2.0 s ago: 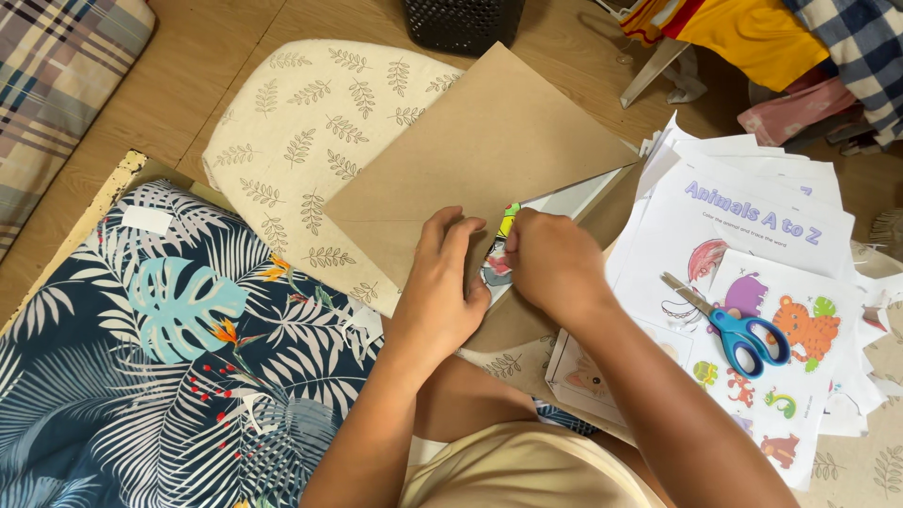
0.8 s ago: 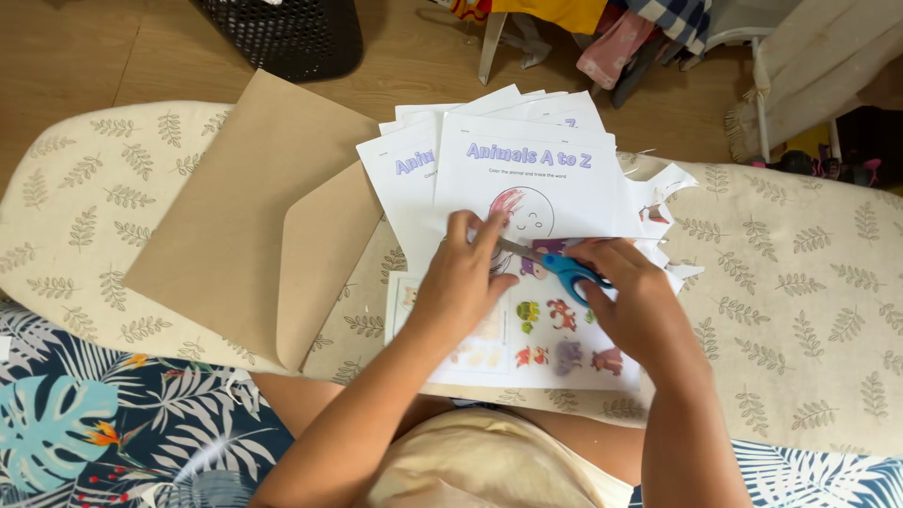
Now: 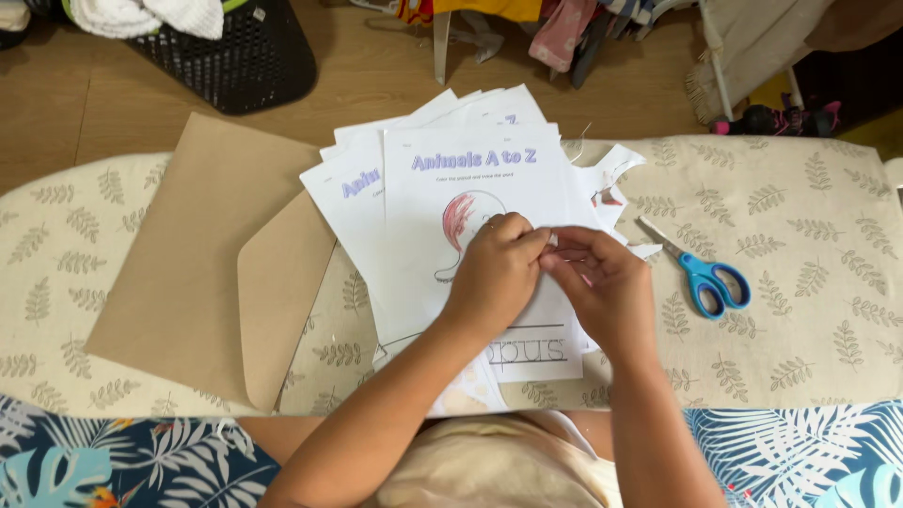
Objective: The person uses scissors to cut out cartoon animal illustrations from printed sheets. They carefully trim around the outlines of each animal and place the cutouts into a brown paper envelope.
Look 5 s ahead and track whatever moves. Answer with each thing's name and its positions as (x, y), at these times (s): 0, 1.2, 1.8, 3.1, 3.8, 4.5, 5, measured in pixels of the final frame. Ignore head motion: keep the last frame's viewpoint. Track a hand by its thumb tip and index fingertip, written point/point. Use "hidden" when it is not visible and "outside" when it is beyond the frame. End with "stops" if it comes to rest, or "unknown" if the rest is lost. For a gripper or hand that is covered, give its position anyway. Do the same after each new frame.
stack of Animals A to Z worksheets: (473, 233) (470, 245) (470, 245) (470, 253) (475, 257) (455, 270) (455, 270)
cat picture sheet: (470, 388) (470, 388) (458, 367) (406, 201) stops
paper strip with small colorful animals: hidden (585, 291) (585, 291) hidden (596, 256) (507, 272) (499, 248)
left hand: (541, 251)/(552, 230) (556, 246)/(562, 216) (393, 198)/(412, 166) (400, 229)/(355, 200) (432, 435)/(437, 285) (443, 385)/(416, 297) (303, 319)/(231, 286)
right hand: (550, 265)/(560, 240) (607, 259)/(603, 254) (496, 385)/(499, 369) (549, 231)/(563, 201) (654, 276)/(657, 270) (554, 287)/(561, 276) (537, 281)/(520, 262)

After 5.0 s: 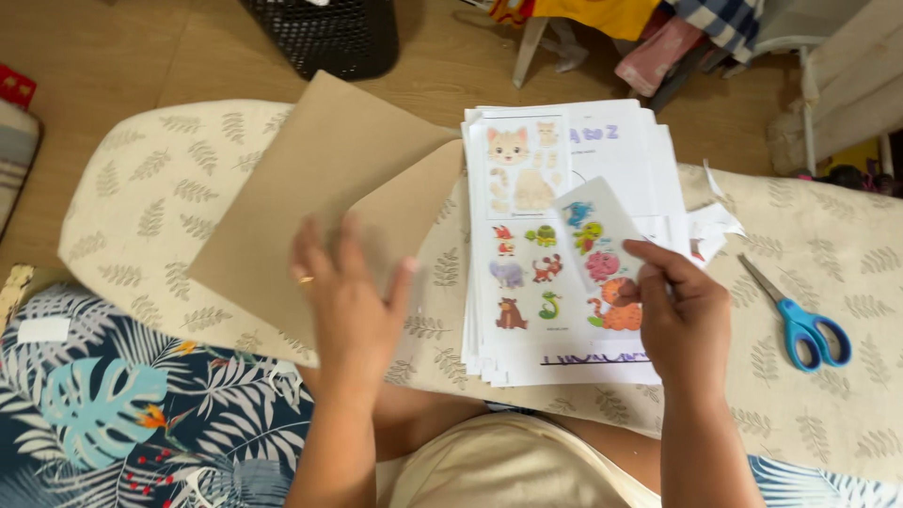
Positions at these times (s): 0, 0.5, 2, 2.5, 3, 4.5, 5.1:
brown paper envelope: (327, 212) (331, 217) (340, 211) (329, 207) (332, 212) (592, 232) (623, 204)
paper strip with small colorful animals: (593, 237) (404, 198) hidden hidden hidden hidden hidden
left hand: (410, 266)/(354, 221) (398, 297)/(376, 259) (272, 226)/(234, 207) (402, 289)/(398, 255) (396, 256)/(394, 256) (539, 261)/(491, 209) (616, 220)/(621, 176)
right hand: (646, 268)/(630, 248) (435, 257)/(427, 227) (397, 249)/(433, 208) (422, 287)/(482, 203) (428, 293)/(434, 260) (628, 274)/(638, 231) (625, 246)/(612, 206)

